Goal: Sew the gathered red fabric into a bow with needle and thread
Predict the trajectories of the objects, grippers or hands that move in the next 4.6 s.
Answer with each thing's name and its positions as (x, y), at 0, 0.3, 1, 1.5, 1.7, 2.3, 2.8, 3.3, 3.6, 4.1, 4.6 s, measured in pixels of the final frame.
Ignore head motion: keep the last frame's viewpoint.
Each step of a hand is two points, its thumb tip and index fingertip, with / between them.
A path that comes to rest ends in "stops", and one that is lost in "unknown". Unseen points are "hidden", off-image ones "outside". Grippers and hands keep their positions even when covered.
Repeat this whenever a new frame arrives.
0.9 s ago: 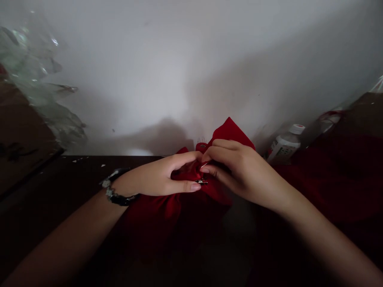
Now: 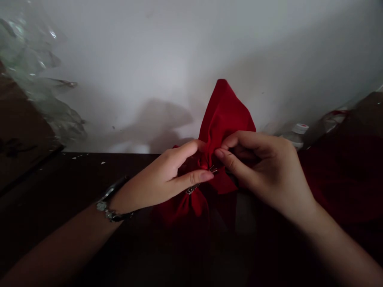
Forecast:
red fabric bow with metal clip: (206, 163) (207, 166) (200, 157) (190, 149) (187, 148) (188, 144) (187, 141) (189, 137) (188, 138) (185, 140) (182, 138)
sewing needle with thread: hidden hidden (205, 161) (209, 154) (204, 156) (205, 161) (208, 163) (207, 162) (211, 162) (210, 159) (210, 159)
left hand: (212, 176)/(211, 161) (214, 182)/(215, 166) (202, 171)/(203, 150) (201, 159)/(192, 143) (201, 161)/(192, 145) (206, 165)/(198, 155) (201, 167)/(197, 162) (196, 156)/(191, 164) (198, 156)/(196, 159) stops
right hand: (218, 153)/(224, 162) (215, 160)/(221, 169) (219, 162)/(225, 160) (225, 162)/(219, 153) (221, 162)/(220, 171) (217, 171)/(218, 184) (220, 173)/(221, 187) (219, 172)/(221, 189) (222, 170)/(221, 184) (221, 167)/(220, 181) (221, 166)/(220, 181)

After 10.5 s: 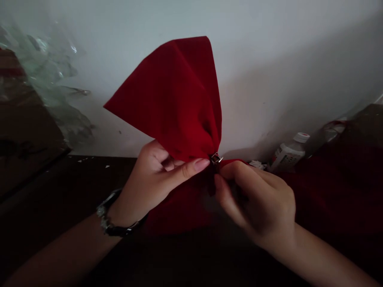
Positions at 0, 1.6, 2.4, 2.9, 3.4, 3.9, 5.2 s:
red fabric bow with metal clip: (194, 145) (185, 147) (192, 148) (206, 151) (207, 169) (208, 172) (218, 164)
left hand: (208, 163)/(208, 153) (209, 178)/(214, 165) (211, 176)/(213, 163) (208, 169)/(206, 149) (202, 183)/(218, 164) (196, 190)/(217, 171) (196, 205)/(222, 161)
right hand: (219, 175)/(225, 192) (229, 182)/(233, 200) (218, 180)/(231, 198) (205, 182)/(231, 174) (221, 196)/(214, 166) (234, 175)/(224, 174) (260, 213)/(243, 215)

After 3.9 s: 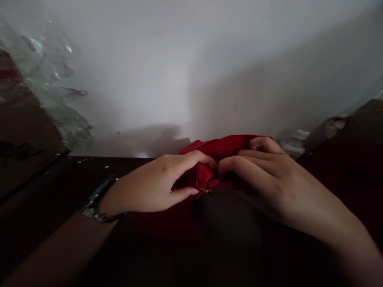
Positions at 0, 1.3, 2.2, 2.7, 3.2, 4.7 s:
red fabric bow with metal clip: (206, 171) (216, 163) (215, 164) (218, 179) (201, 155) (200, 156)
sewing needle with thread: (199, 195) hidden hidden hidden (201, 167) hidden
left hand: (195, 190)/(215, 170) (194, 205)/(219, 160) (201, 189)/(209, 169) (201, 201)/(218, 189) (195, 168)/(196, 136) (199, 153)/(198, 147)
right hand: (232, 174)/(222, 173) (257, 213)/(241, 214) (246, 188)/(245, 205) unknown

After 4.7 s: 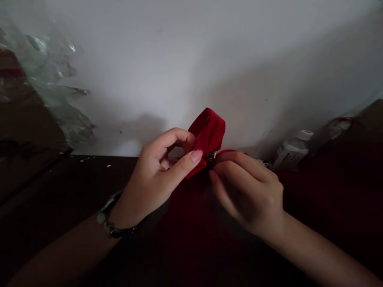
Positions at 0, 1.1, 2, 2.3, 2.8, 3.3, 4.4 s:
red fabric bow with metal clip: (202, 155) (205, 152) (205, 155) (213, 160) (215, 168) (215, 166) (204, 160)
sewing needle with thread: hidden (217, 161) (219, 162) (237, 157) (219, 146) (224, 144) (226, 177)
left hand: (202, 152)/(200, 147) (208, 163)/(203, 145) (210, 163)/(205, 144) (215, 172)/(215, 148) (222, 179)/(219, 162) (219, 180)/(217, 160) (211, 176)/(201, 151)
right hand: (215, 172)/(214, 183) (225, 168)/(221, 178) (228, 167)/(228, 183) (244, 172)/(242, 182) (228, 156)/(228, 170) (231, 155)/(232, 168) (244, 189)/(254, 214)

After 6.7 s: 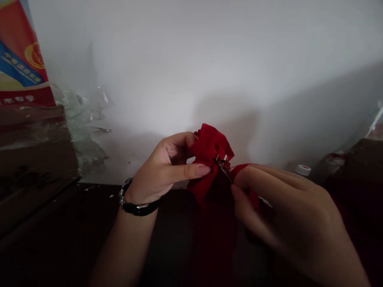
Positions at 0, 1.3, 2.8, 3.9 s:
red fabric bow with metal clip: (212, 162) (232, 161) (228, 158) (228, 157)
sewing needle with thread: (227, 175) (248, 170) (238, 168) (241, 164)
left hand: (210, 171)/(207, 155) (235, 168)/(229, 149) (223, 145)/(223, 155) (231, 152)/(234, 152)
right hand: (237, 187)/(247, 210) (258, 179)/(279, 204) (250, 177)/(265, 203) (249, 176)/(270, 199)

